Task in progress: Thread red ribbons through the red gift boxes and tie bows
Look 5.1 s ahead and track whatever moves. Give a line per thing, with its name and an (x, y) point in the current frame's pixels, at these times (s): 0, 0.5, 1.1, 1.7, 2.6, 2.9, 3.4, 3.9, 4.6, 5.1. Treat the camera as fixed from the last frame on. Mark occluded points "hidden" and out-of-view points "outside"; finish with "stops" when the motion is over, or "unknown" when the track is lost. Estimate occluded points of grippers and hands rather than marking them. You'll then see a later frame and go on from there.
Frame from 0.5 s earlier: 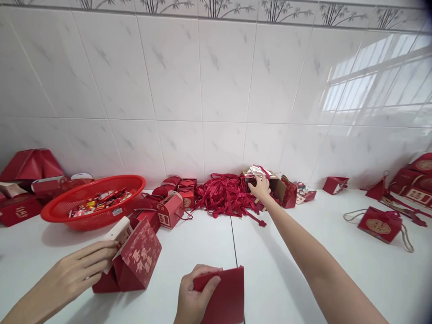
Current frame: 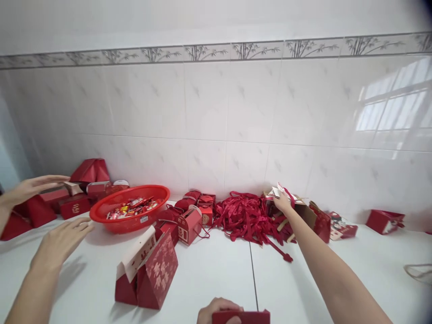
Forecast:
red gift box: (242, 318) outside outside outside outside outside outside outside outside outside
white printed card: hidden (273, 247) outside outside outside outside outside outside outside outside
short tan ribbon strap: hidden hidden hidden hidden hidden hidden (300, 233) (305, 277) (306, 319) outside

